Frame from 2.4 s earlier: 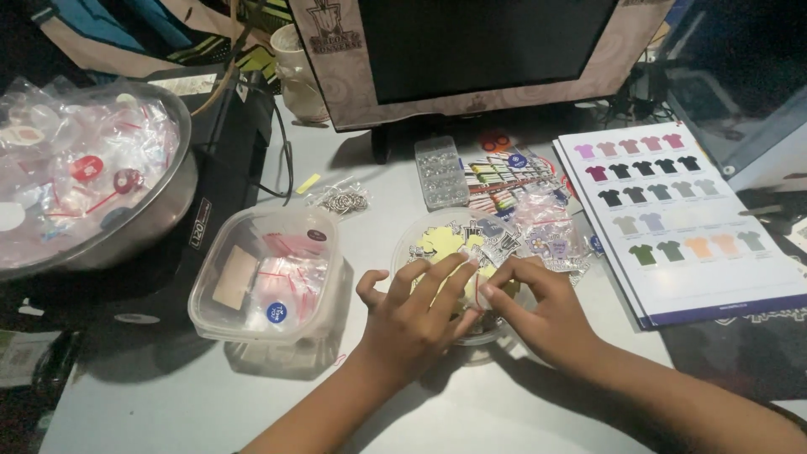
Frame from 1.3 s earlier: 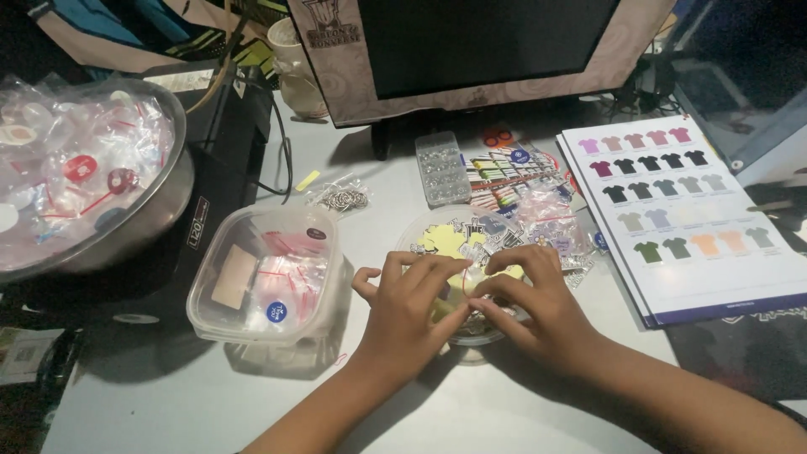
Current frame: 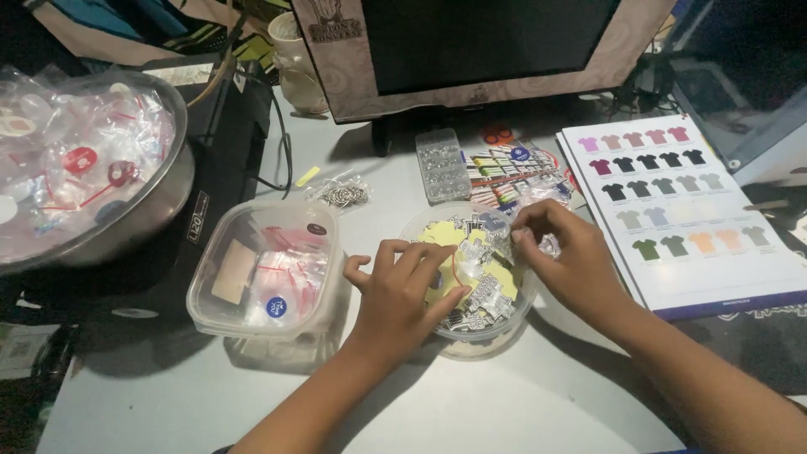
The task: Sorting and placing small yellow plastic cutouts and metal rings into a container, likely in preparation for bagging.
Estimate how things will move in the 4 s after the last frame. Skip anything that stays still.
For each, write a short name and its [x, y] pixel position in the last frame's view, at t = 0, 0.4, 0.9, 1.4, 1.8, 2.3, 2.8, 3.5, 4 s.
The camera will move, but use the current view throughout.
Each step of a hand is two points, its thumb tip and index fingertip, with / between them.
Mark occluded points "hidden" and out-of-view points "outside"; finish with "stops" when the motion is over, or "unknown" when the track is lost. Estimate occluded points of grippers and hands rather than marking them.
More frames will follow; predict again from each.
small zip bag with blue round sticker: [456, 270] [458, 274] [461, 273] [465, 272] [469, 278] [478, 286] [480, 292] [468, 294] [481, 299]
black-and-white lettered cutout: [517, 235] [481, 265] [477, 269] [481, 271] [484, 281] [487, 288] [501, 283] [485, 288] [488, 294]
left hand: [459, 291]/[454, 250] [470, 297]/[461, 252] [465, 295]/[459, 251] [467, 291]/[460, 251] [471, 296]/[469, 262] [474, 288]/[479, 264] [490, 297]/[484, 263] [486, 304]/[471, 267] [493, 312]/[484, 273]
right hand: [515, 236]/[515, 221] [485, 283]/[497, 251] [483, 278]/[478, 256] [491, 278]/[483, 247] [490, 279]/[487, 274] [492, 286]/[495, 287] [488, 281]/[491, 270] [488, 292]/[471, 273] [484, 300]/[475, 289]

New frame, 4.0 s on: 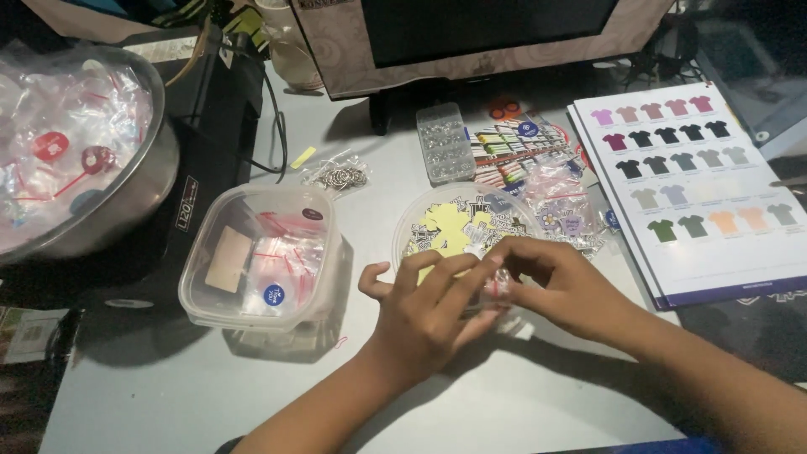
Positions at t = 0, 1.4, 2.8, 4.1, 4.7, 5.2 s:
small zip bag with blue round sticker: [485, 289] [474, 274] [476, 279] [491, 290] [472, 276] [478, 277]
black-and-white lettered cutout: [493, 282] [480, 273] [487, 279] [495, 286] [462, 275] [471, 278]
left hand: [499, 302]/[490, 262] [487, 293]/[478, 245] [499, 297]/[480, 250] [515, 309]/[493, 260] [463, 270]/[460, 233] [469, 271]/[470, 265]
right hand: [489, 289]/[480, 278] [492, 272]/[487, 254] [496, 273]/[481, 260] [486, 290]/[485, 283] [494, 272]/[495, 266] [499, 275]/[505, 263]

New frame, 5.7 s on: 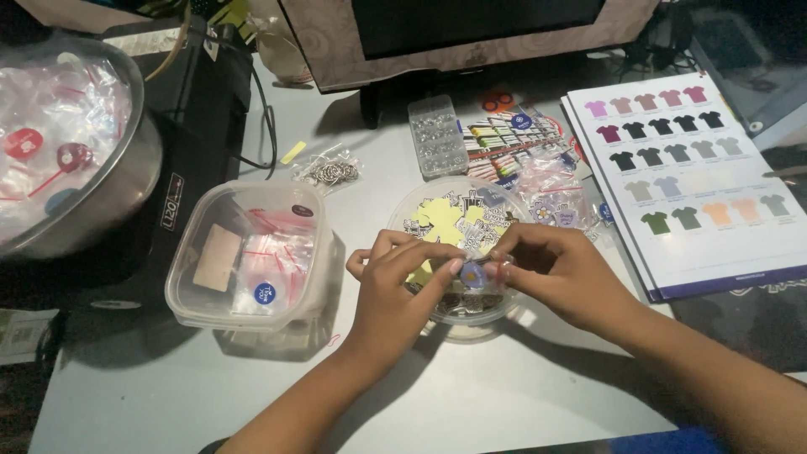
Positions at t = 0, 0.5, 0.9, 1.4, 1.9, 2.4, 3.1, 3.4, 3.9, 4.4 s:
small zip bag with blue round sticker: [472, 276] [470, 276] [472, 274] [467, 268] [444, 254] [438, 250] [442, 253] [447, 252] [459, 258] [474, 280]
small dark printed cutout: hidden hidden hidden hidden hidden [490, 251] [479, 229] [469, 246] [466, 253] [475, 278]
left hand: [458, 266]/[462, 257] [456, 263]/[456, 256] [461, 266]/[463, 259] [478, 285]/[458, 228] [468, 276]/[450, 226] [449, 269]/[442, 229] [457, 271]/[448, 231] [461, 270]/[451, 229] [465, 268]/[458, 237] [487, 289]/[474, 253]
right hand: [492, 273]/[490, 266] [488, 274]/[486, 267] [484, 271]/[490, 263] [493, 262]/[488, 254] [493, 255]/[489, 237] [494, 268]/[494, 252] [502, 238]/[494, 223] [490, 253]/[479, 230] [491, 255]/[478, 233] [483, 272]/[480, 261]

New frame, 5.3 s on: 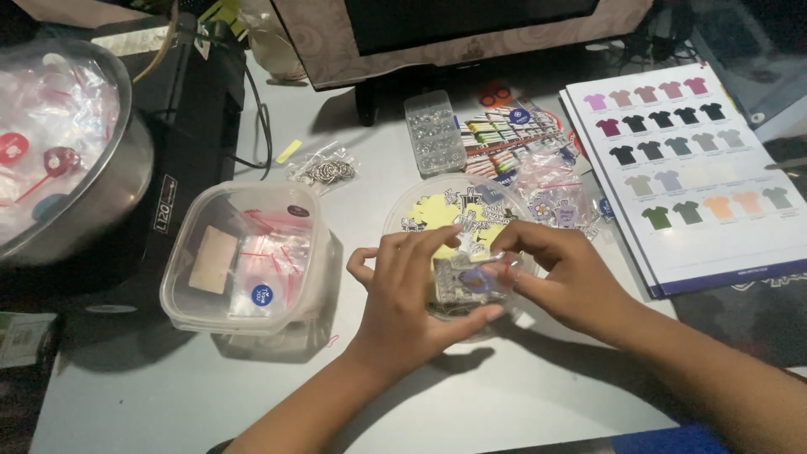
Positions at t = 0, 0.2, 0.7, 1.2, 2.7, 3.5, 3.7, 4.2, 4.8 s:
small zip bag with blue round sticker: [469, 280] [478, 263] [482, 267] [481, 262] [464, 252] [459, 259] [467, 285] [474, 293] [472, 302]
left hand: [499, 311]/[455, 235] [453, 266]/[447, 246] [461, 271]/[457, 258] [465, 272]/[454, 259] [448, 259]/[434, 256] [469, 279]/[446, 220] [465, 272]/[464, 271] [473, 279]/[468, 278] [477, 290]/[469, 290]
right hand: [489, 272]/[490, 262] [496, 256]/[494, 246] [489, 257]/[499, 248] [492, 250]/[498, 245] [487, 279]/[484, 245] [493, 254]/[499, 244] [480, 283]/[486, 273] [486, 279]/[482, 271] [481, 300]/[479, 269]

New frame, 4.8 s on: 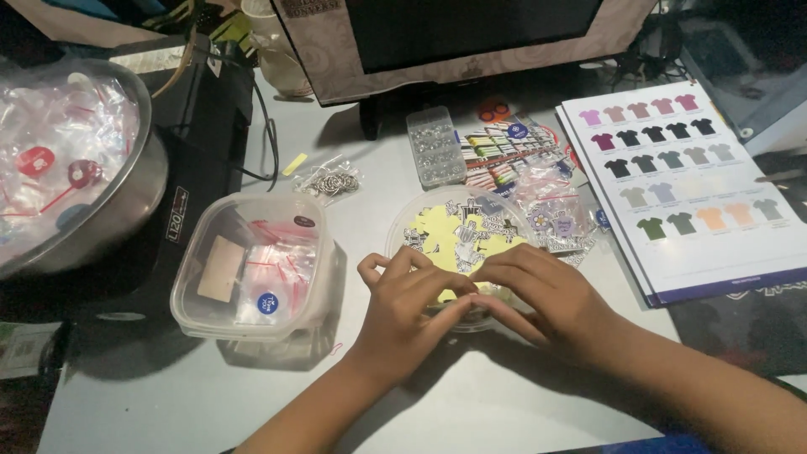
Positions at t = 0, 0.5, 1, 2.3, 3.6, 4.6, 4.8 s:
small zip bag with blue round sticker: [472, 308] [476, 309] [477, 313] [465, 295] [467, 298] [477, 296] [529, 234]
left hand: [476, 296]/[468, 296] [480, 299]/[471, 296] [478, 295]/[470, 299] [461, 280]/[465, 273] [451, 274]/[443, 272] [465, 283]/[459, 278] [448, 272]/[445, 272]
right hand: [480, 306]/[478, 276] [482, 302]/[486, 270] [484, 287]/[493, 274] [477, 286]/[467, 273] [486, 288]/[484, 245] [484, 272]/[482, 268] [540, 223]/[536, 218]

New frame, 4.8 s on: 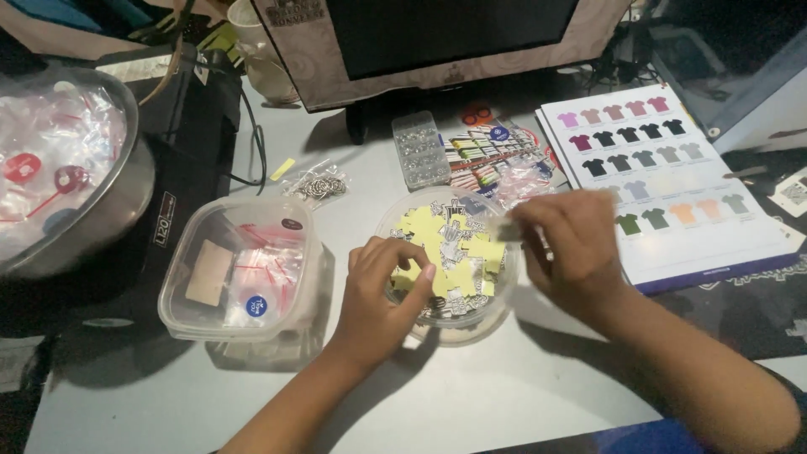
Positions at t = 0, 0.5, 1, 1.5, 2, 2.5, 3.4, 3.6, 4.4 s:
small zip bag with blue round sticker: [509, 232] [544, 246] [576, 259] stops
small clear zip bag with red seal: hidden hidden hidden hidden [358, 260] [456, 272] [455, 275] [453, 279] [443, 273]
left hand: [431, 269]/[428, 269] [419, 272]/[412, 274] [210, 215]/[205, 232] [228, 245]/[238, 245] [320, 259]/[331, 257] [436, 274]/[432, 272] [466, 295]/[454, 243] [466, 313]/[456, 254] [458, 299]/[441, 259]
right hand: [519, 221]/[514, 216] [550, 171]/[553, 133] [459, 388]/[458, 391] [449, 379]/[446, 365] [475, 327]/[483, 332] [468, 266]/[503, 206] [469, 267]/[464, 274] [474, 264]/[468, 274] [459, 281]/[463, 272]

